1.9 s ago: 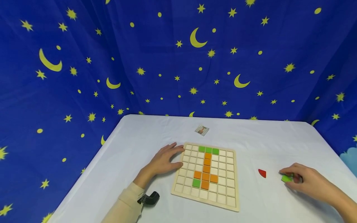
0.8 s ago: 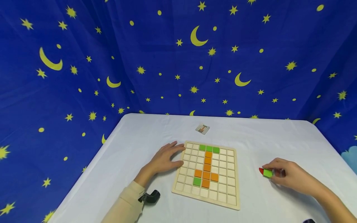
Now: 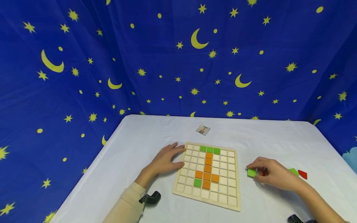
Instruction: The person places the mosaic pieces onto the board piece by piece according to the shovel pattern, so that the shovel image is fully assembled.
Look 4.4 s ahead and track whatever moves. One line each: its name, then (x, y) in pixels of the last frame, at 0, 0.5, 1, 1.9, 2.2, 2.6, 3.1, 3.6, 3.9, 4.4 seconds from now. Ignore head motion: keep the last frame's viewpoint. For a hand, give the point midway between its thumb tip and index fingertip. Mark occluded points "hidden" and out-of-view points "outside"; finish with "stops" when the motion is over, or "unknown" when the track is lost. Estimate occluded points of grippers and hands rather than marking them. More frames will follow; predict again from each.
green square tile: (252, 173) (243, 174) (235, 176) (222, 181) (218, 183) (216, 185) stops
right hand: (249, 173) (241, 175) (232, 177) (218, 182) (214, 184) (212, 187) (212, 189) (213, 187) (222, 182) (242, 175)

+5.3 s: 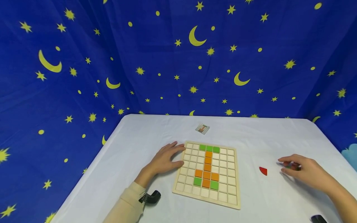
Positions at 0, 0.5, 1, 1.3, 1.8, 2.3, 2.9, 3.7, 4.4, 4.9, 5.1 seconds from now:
green square tile: (286, 164) (293, 168) (286, 169) (278, 168) (266, 170) (252, 172) (239, 173) (229, 176) (218, 177) (209, 183) (207, 185)
red quarter-circle tile: (297, 167) (297, 167) (296, 170) (288, 170) (282, 171) stops
right hand: (277, 166) (290, 168) (284, 170) (276, 169) (264, 171) (250, 172) (237, 174) (227, 175) (216, 178) (205, 184) (204, 187)

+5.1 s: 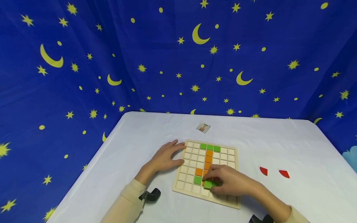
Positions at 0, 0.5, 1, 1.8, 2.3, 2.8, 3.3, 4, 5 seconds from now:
green square tile: (208, 185) (205, 191) stops
right hand: (204, 186) (202, 193) (202, 192) (202, 193) (202, 193) (207, 188) (229, 180) (253, 173) (254, 172)

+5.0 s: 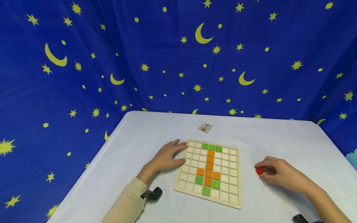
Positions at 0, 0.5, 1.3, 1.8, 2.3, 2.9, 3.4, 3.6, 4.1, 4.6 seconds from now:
red quarter-circle tile: (259, 171) (249, 171) (232, 173) (224, 175) (215, 177) (205, 182) (198, 186) stops
right hand: (256, 172) (246, 173) (229, 175) (220, 177) (212, 179) (199, 184) (194, 189) (194, 190) (194, 189) (201, 186)

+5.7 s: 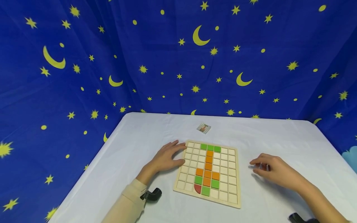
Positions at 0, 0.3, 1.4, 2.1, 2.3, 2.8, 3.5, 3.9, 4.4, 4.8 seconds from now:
red quarter-circle tile: (284, 173) (284, 173) (284, 173) (277, 174) (277, 174) (273, 177) (263, 176) (251, 176) (239, 176) (232, 179)
right hand: (250, 168) (258, 167) (285, 169) (274, 172) (274, 173) (266, 177) (260, 177) (248, 178) (235, 178) (229, 182)

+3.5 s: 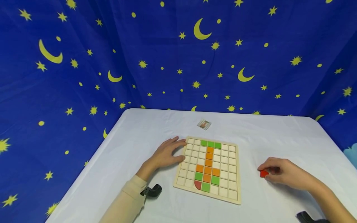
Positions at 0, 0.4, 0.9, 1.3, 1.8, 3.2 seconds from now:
red quarter-circle tile: (264, 173) (251, 174) (240, 174) (233, 177) (226, 180) (214, 188)
right hand: (261, 174) (249, 175) (236, 175) (229, 179) (222, 181) (211, 190)

